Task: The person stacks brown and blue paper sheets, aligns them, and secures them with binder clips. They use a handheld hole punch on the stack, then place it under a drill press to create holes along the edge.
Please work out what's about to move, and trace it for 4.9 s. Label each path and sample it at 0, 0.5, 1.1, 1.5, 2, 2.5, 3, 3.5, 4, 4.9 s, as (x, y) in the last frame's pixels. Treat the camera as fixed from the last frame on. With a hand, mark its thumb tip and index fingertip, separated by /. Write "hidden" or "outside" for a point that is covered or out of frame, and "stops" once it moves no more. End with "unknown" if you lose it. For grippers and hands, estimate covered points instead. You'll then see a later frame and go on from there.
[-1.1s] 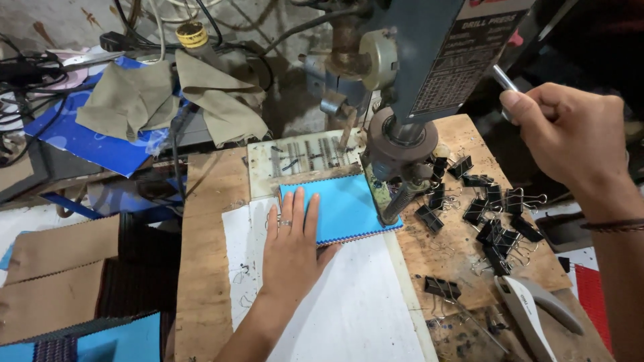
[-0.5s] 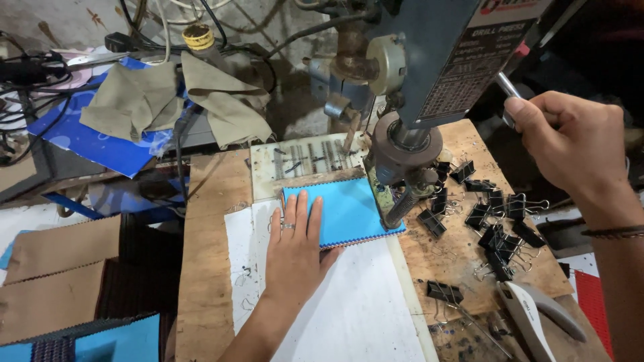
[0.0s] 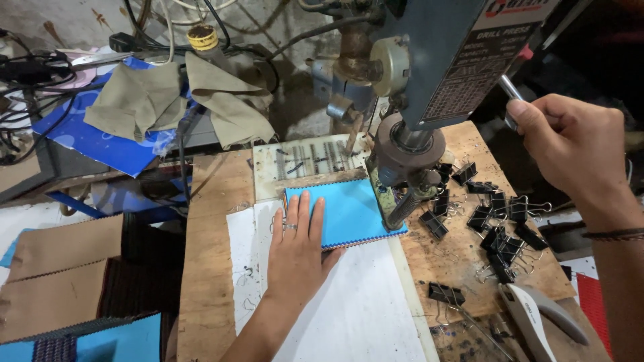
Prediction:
metal drill press feed lever: (514, 94) (513, 93) (512, 93) (509, 93) (509, 94) (508, 94) (513, 104) (509, 103) (507, 104) (503, 106)
right hand: (512, 102)/(520, 136) (511, 102)/(518, 136) (512, 103)/(519, 135) (510, 103)/(517, 133) (507, 103)/(513, 129) (504, 104)/(510, 131) (482, 116)/(514, 162) (488, 105)/(531, 145) (487, 105)/(524, 145) (485, 102)/(513, 145)

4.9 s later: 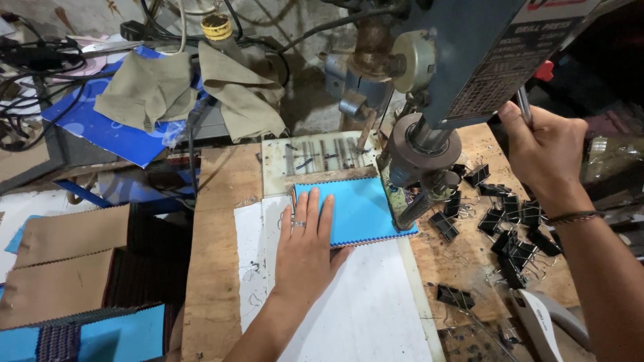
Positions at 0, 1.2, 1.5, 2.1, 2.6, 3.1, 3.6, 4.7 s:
right hand: (505, 101)/(533, 147) (511, 105)/(525, 144) (511, 104)/(526, 143) (515, 114)/(525, 141) (512, 117)/(525, 132) (516, 127)/(526, 136) (518, 127)/(530, 123) (519, 98)/(528, 118)

